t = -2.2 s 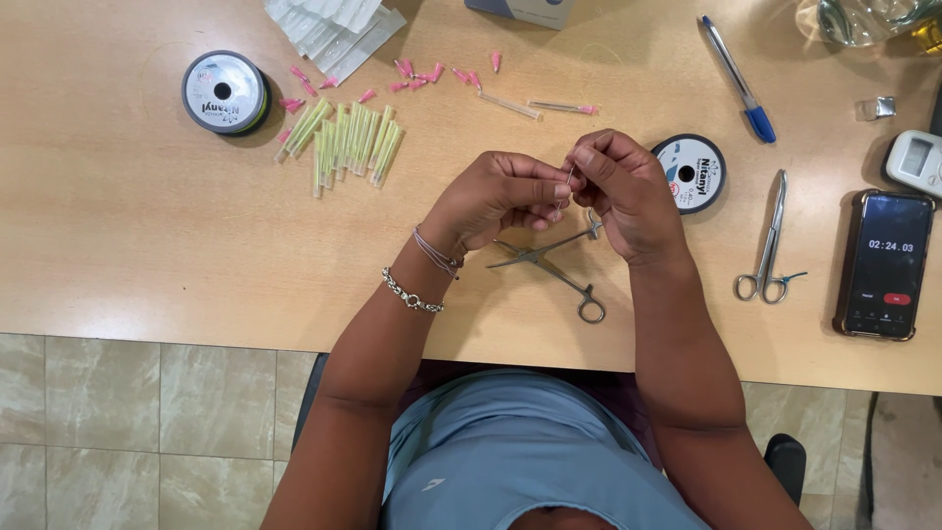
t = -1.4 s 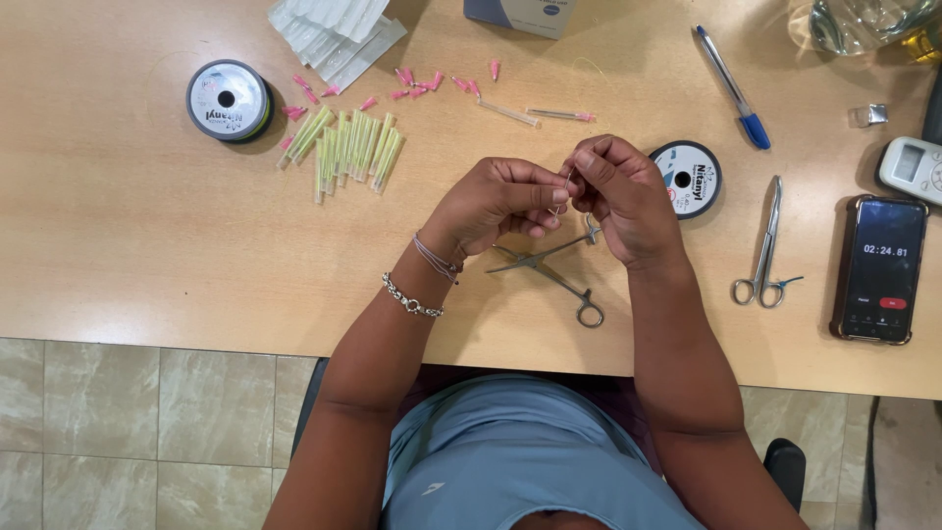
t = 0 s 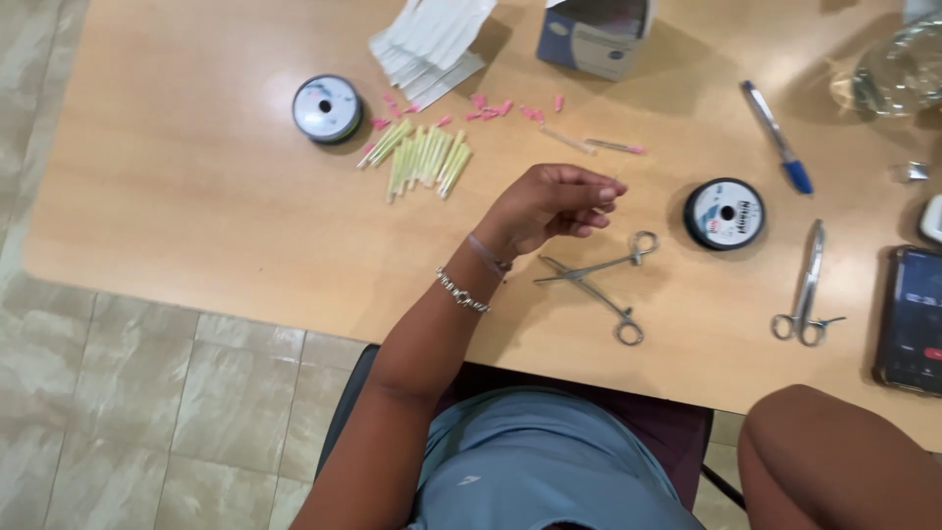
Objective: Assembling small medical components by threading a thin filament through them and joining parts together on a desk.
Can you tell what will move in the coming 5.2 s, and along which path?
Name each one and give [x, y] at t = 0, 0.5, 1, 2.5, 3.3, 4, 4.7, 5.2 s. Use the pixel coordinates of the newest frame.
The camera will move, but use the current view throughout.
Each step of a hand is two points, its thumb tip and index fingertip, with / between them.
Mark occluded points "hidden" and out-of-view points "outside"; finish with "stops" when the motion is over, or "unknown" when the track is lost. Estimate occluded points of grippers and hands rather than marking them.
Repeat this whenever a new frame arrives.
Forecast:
steel hemostat forceps: [592, 281] [592, 281] [592, 281] [624, 229] [615, 211] stops
thin needle with filament: [617, 191] [620, 192] [609, 184] [604, 188] [607, 187] [606, 184] [605, 170] [597, 158]
left hand: [609, 191]/[614, 185] [613, 199]/[619, 191] [602, 189]/[613, 184] [598, 185]/[603, 180] [599, 191]/[606, 186] [596, 192]/[606, 179] [592, 184]/[598, 175] [594, 167]/[600, 162]

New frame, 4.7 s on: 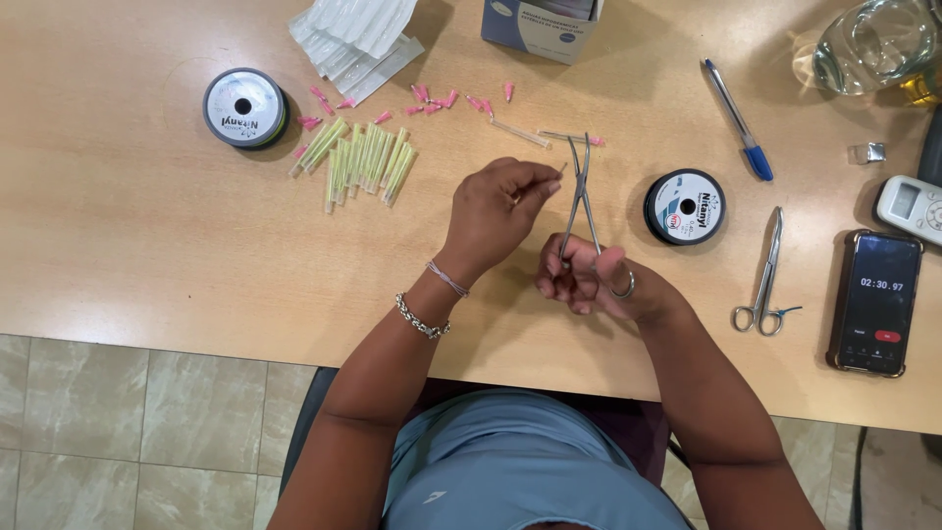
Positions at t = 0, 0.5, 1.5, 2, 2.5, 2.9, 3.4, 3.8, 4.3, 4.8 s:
thin needle with filament: [564, 168] [554, 158] [572, 179] [574, 179] [572, 180] [572, 181] [578, 179] [579, 185] [575, 182] [572, 179]
left hand: [551, 184]/[557, 173] [551, 168]/[557, 162] [559, 194]/[568, 174] [559, 194]/[571, 173] [560, 193]/[569, 181] [560, 195]/[570, 181] [562, 195]/[568, 181] [565, 198]/[573, 180] [561, 196]/[571, 176] [560, 192]/[568, 172]
right hand: [626, 249]/[553, 271] [622, 261]/[545, 277] [628, 251]/[579, 278] [633, 243]/[580, 278] [629, 247]/[580, 280] [619, 252]/[595, 285] [646, 258]/[560, 282] [651, 254]/[562, 282] [639, 249]/[570, 281] [615, 248]/[585, 281]

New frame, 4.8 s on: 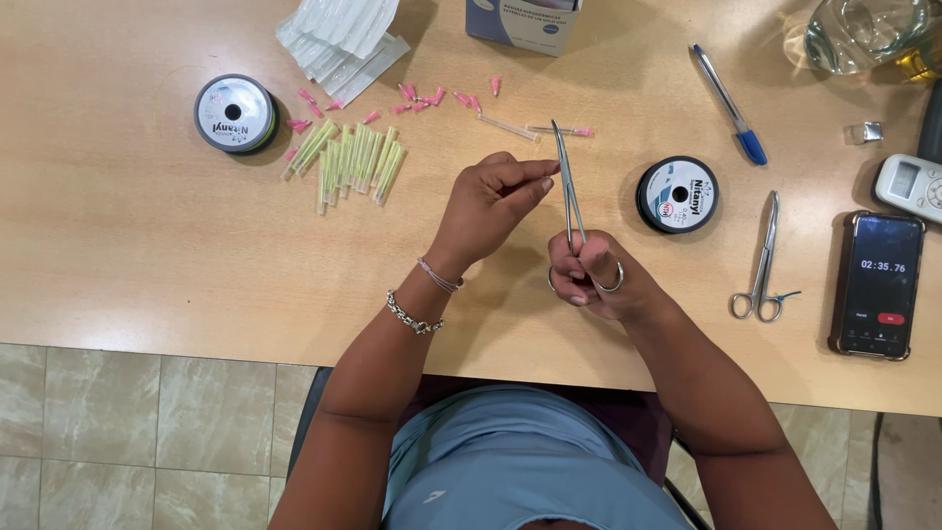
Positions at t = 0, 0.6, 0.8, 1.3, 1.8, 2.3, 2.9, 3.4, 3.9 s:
steel hemostat forceps: [570, 202] [559, 219] [556, 220] [556, 221] [554, 224] [550, 224] [557, 301] stops
thin needle with filament: [558, 171] [527, 150] [521, 158] [522, 178] [520, 179] [521, 179] [494, 146] [553, 185] [560, 195]
left hand: [547, 184]/[554, 164] [521, 163]/[528, 144] [518, 171]/[524, 151] [522, 184]/[532, 169] [518, 188]/[527, 174] [520, 188]/[527, 172] [490, 163]/[503, 127] [544, 203]/[552, 184] [551, 202]/[554, 194]
right hand: [603, 238]/[576, 272] [537, 283]/[566, 274] [538, 285]/[568, 276] [541, 289]/[571, 282] [540, 289]/[568, 283] [535, 288]/[566, 281] [586, 351]/[595, 289] [578, 271]/[578, 247] [572, 172]/[573, 185]

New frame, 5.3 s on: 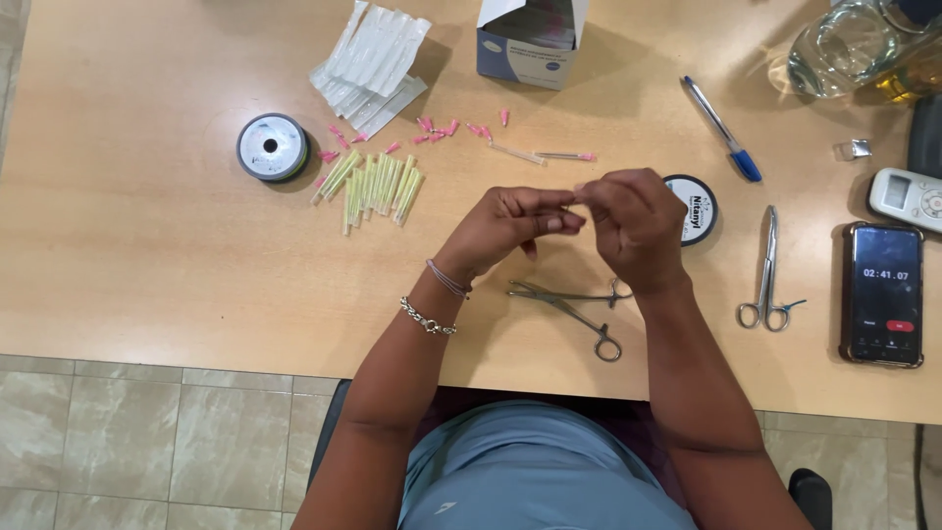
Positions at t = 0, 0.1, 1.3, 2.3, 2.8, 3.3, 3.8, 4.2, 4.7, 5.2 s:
thin needle with filament: [575, 200] [587, 196] [598, 198] [566, 192] [538, 219] [559, 223] [575, 201] [570, 200] [566, 212] [558, 194]
left hand: [561, 223]/[574, 193] [561, 232]/[578, 203] [568, 244]/[588, 214] [552, 196]/[565, 179] [553, 231]/[558, 216] [552, 232]/[559, 197] [563, 205]/[562, 191] [555, 202]/[557, 203] [557, 214]/[558, 216] [550, 199]/[551, 197]
right hand: [585, 190]/[580, 193] [592, 184]/[587, 187] [599, 184]/[597, 186] [572, 197]/[574, 196] [571, 214]/[551, 219] [563, 215]/[566, 216] [591, 197]/[588, 195] [586, 201]/[584, 196] [553, 220]/[548, 185] [551, 227]/[553, 179]

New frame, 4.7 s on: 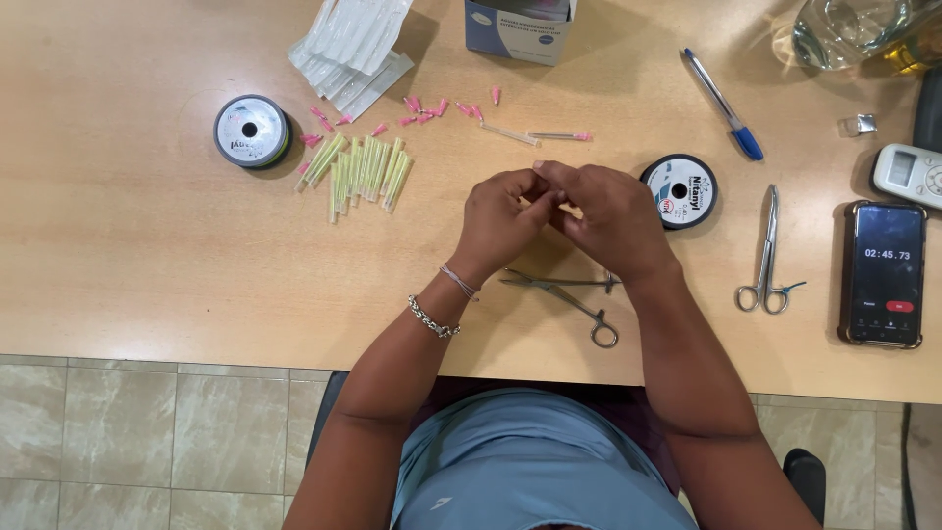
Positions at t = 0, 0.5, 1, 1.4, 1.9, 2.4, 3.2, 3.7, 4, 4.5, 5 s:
clear plastic needle cap: [509, 134] [509, 134] [509, 134] [509, 134] [513, 136] [542, 172] [551, 181] stops
thin needle with filament: [561, 194] [553, 176] [554, 182] [554, 179] [584, 160] [580, 165] [568, 177] [567, 179] stops
left hand: [551, 197]/[553, 198] [545, 181]/[546, 179] [551, 186]/[553, 185] [553, 183]/[552, 180] [509, 156]/[514, 135] [542, 177]/[554, 163] [547, 186]/[566, 171] [552, 181]/[560, 178] [553, 180]/[561, 176] [550, 193]/[556, 189] [551, 189]/[562, 181]
right hand: [547, 203]/[541, 167] [546, 211]/[547, 160] [558, 194]/[548, 160] [561, 178]/[555, 176] [597, 153]/[593, 155] [592, 157]/[590, 159] [576, 166]/[575, 170] stops

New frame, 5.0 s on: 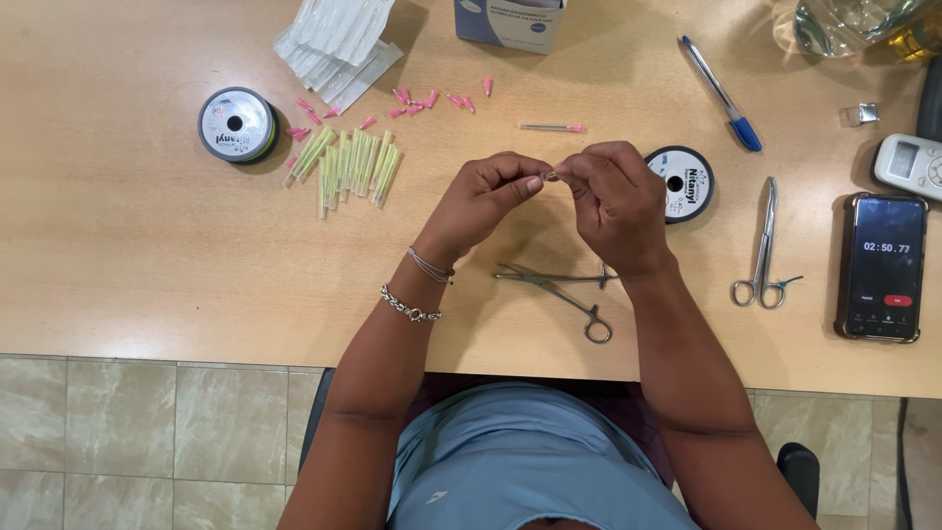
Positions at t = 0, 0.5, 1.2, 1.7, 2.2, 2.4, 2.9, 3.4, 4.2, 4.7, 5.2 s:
left hand: [543, 181]/[555, 173] [547, 182]/[556, 174] [542, 177]/[547, 160] [536, 180]/[537, 149] [535, 178]/[551, 163] [534, 178]/[548, 169] [539, 183]/[550, 164] [541, 180]/[550, 167] [543, 187]/[555, 169] [545, 184]/[549, 184] [549, 194]/[553, 193]
right hand: [565, 164]/[563, 168] [561, 166]/[560, 170] [560, 165]/[557, 170] [545, 176]/[547, 170] [538, 203]/[553, 142] [558, 187]/[566, 148] [565, 178]/[567, 166] [552, 191]/[558, 155] [563, 182]/[565, 171] [552, 191]/[553, 170] [551, 191]/[551, 185]

